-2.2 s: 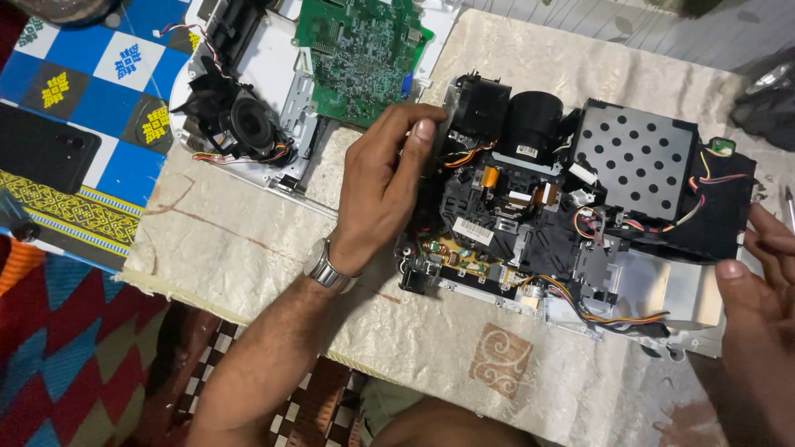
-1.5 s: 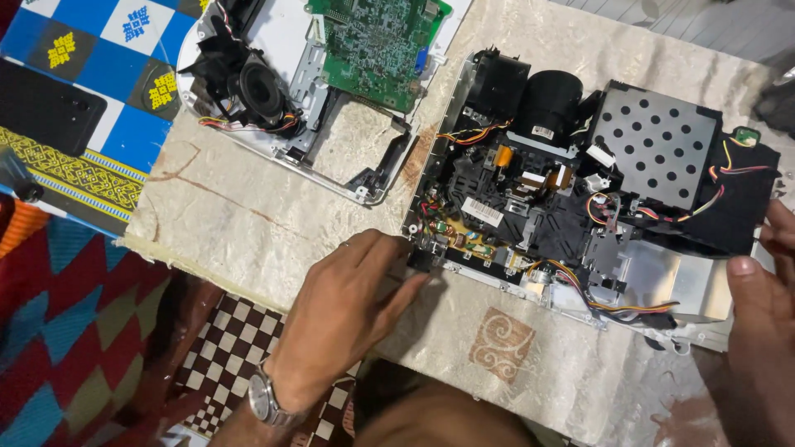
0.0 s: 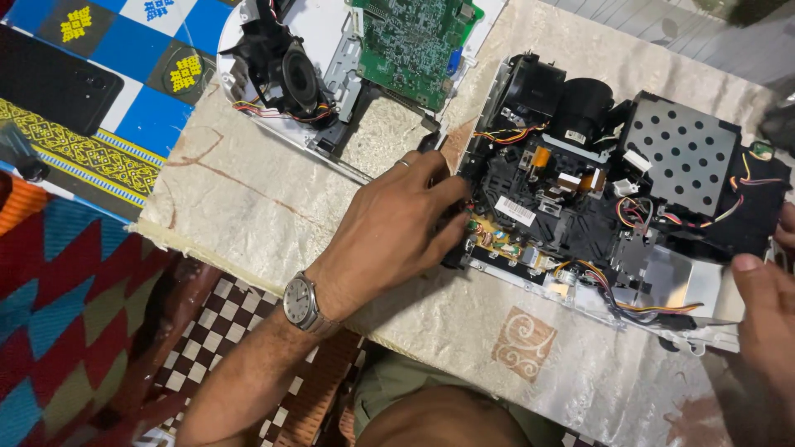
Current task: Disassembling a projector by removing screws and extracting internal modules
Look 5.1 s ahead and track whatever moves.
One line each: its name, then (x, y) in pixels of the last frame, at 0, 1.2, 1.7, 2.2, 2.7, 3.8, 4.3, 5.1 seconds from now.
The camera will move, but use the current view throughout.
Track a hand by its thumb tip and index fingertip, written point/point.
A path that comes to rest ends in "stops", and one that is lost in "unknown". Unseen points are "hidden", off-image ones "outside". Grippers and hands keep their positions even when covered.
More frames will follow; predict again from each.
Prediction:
left hand: (466, 218)/(459, 199) (480, 194)/(464, 192) (480, 190)/(475, 185) (466, 192)/(473, 179) (461, 197)/(464, 183) (458, 193)/(468, 187) (462, 188)/(465, 183) (460, 196)/(462, 179)
right hand: (744, 259)/(756, 225) (745, 268)/(788, 246) (518, 240)/(533, 218) (478, 198)/(491, 191) (477, 193)/(486, 185) (473, 198)/(480, 184) (472, 195)/(481, 187) (478, 185)/(487, 182)

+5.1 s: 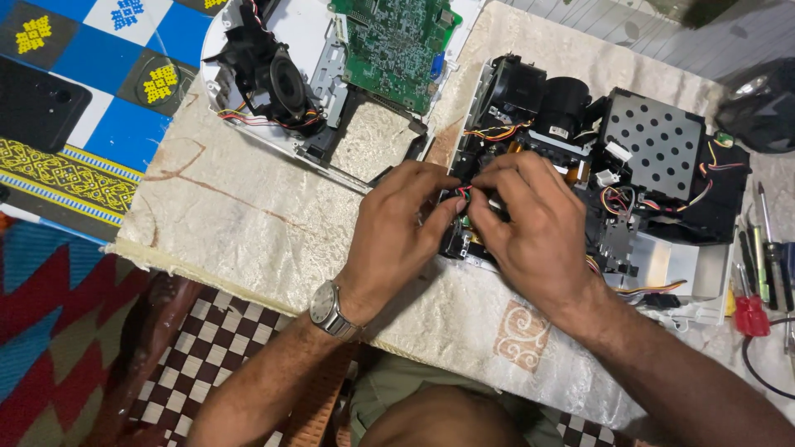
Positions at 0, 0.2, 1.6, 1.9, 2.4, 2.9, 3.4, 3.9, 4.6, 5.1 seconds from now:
left hand: (456, 196)/(455, 180) (455, 197)/(456, 178) (467, 194)/(459, 183) (462, 198)/(460, 187) (461, 201)/(461, 187) (461, 206)/(460, 200) (469, 199)/(463, 186) (462, 199)/(462, 192) (468, 209)/(483, 182) (477, 198)/(463, 190)
right hand: (472, 185)/(480, 181) (477, 181)/(485, 180) (479, 205)/(470, 183) (478, 202)/(460, 175) (478, 206)/(470, 183) (483, 217)/(470, 184) (486, 209)/(472, 190) (478, 211)/(466, 186) (496, 284)/(487, 263) outside

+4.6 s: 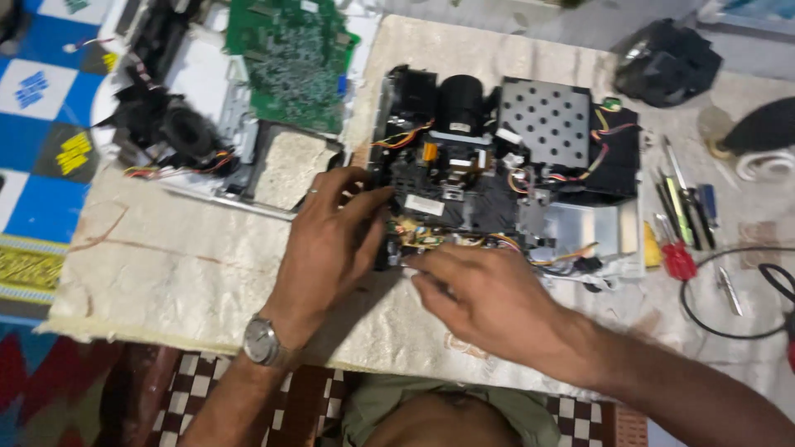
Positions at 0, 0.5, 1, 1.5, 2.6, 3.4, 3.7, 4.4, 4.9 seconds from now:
black tweezers: (667, 209) (667, 209) (660, 179) hidden (401, 215) (402, 214) (401, 213) (398, 213) (396, 208)
left hand: (381, 215)/(390, 186) (389, 203)/(377, 198) (375, 195)/(378, 195) (381, 210)/(378, 195) (375, 207)/(374, 195) (378, 205)/(374, 193) (380, 204)/(375, 191) (376, 209)/(367, 202) (372, 217)/(368, 201)
right hand: (416, 281)/(407, 263) (701, 179)/(699, 172) (667, 195)/(674, 190) (694, 156)/(722, 110) (410, 229)/(422, 237) (413, 231)/(423, 240) (412, 231)/(420, 241) (410, 227)/(422, 236) (413, 219)/(415, 226)

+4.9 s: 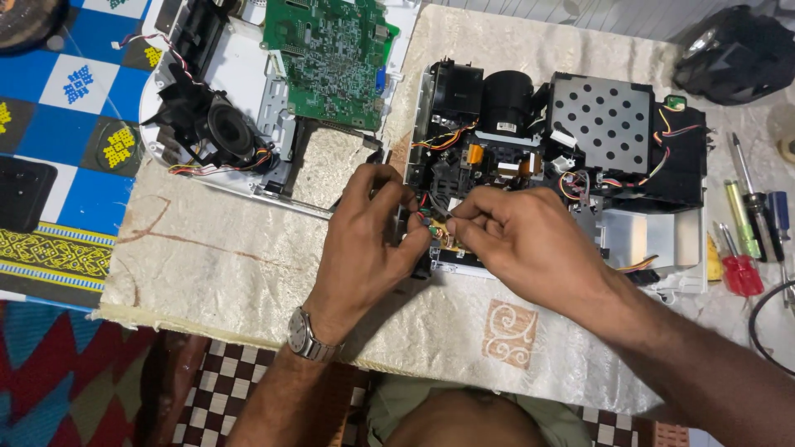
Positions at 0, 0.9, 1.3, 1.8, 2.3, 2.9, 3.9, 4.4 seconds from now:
black tweezers: (437, 212) (440, 213) (439, 215) (550, 201) (568, 187) (710, 166) hidden hidden
left hand: (413, 222)/(410, 205) (420, 220)/(408, 201) (412, 225)/(409, 210) (410, 252)/(402, 242) (416, 229)/(406, 216) (442, 224)/(419, 204) (428, 227)/(413, 213) (405, 214)/(417, 208)
right hand: (455, 225)/(456, 232) (454, 228)/(453, 231) (448, 225)/(465, 232) (558, 230)/(546, 197) (580, 221)/(577, 179) (707, 182)/(725, 165) (473, 322)/(471, 299) (411, 289)/(418, 269)

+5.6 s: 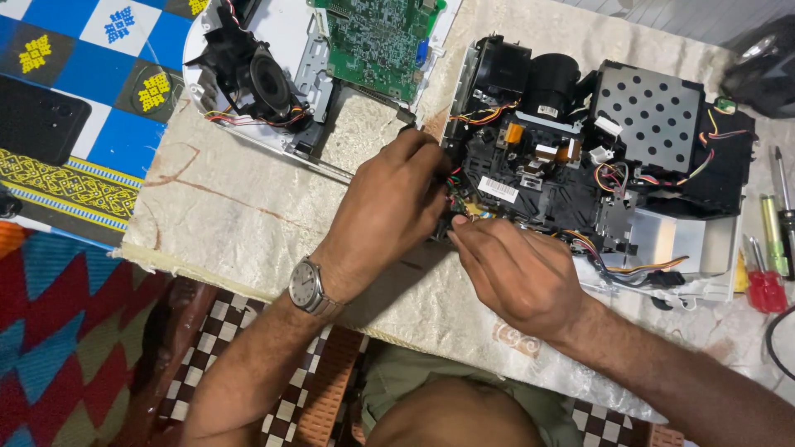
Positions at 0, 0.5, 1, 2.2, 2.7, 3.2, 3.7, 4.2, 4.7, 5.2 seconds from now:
left hand: (443, 191)/(443, 166) (435, 180)/(445, 150) (428, 191)/(437, 180) (435, 235)/(442, 210) (434, 229)/(441, 220) (437, 241)/(439, 224) (431, 237)/(443, 222) (436, 174)/(458, 152) (530, 84)/(529, 41) (520, 108)/(525, 61)
right hand: (453, 236)/(461, 232) (446, 234)/(452, 224) (457, 229)/(467, 207) (477, 232)/(477, 219) (476, 233)/(478, 220) (473, 236)/(472, 218) (472, 238)/(459, 216) (659, 157)/(659, 156) (742, 145)/(746, 141) (745, 145)/(759, 122)

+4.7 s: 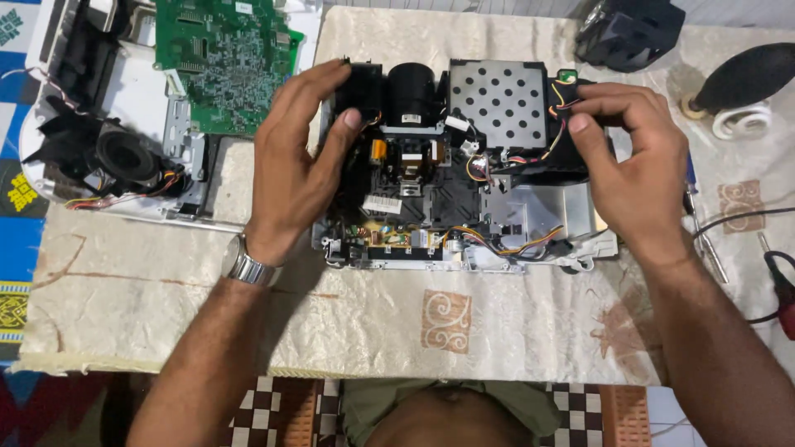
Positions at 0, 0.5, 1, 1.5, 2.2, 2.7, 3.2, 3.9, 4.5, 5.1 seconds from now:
black speaker assembly with wires: (107, 150) (107, 150) (107, 150) (107, 150) (107, 150) (107, 150) (107, 150) (97, 155) (61, 141) (420, 132)
left hand: (352, 113)/(347, 70) (361, 133)/(354, 88) (354, 130)/(355, 90) (343, 121)/(334, 79) (318, 97)/(316, 65) (328, 102)/(315, 67) (363, 254)/(378, 209) (78, 180)/(22, 158) (23, 182)/outside (383, 167)/(353, 111)
right hand: (578, 116)/(580, 112) (578, 116)/(586, 91) (576, 118)/(585, 93) (594, 112)/(613, 72) (666, 87)/(613, 79) (664, 80)/(627, 77) (604, 126)/(607, 123) (583, 140)/(595, 147) (579, 138)/(588, 148) (597, 191)/(604, 146)

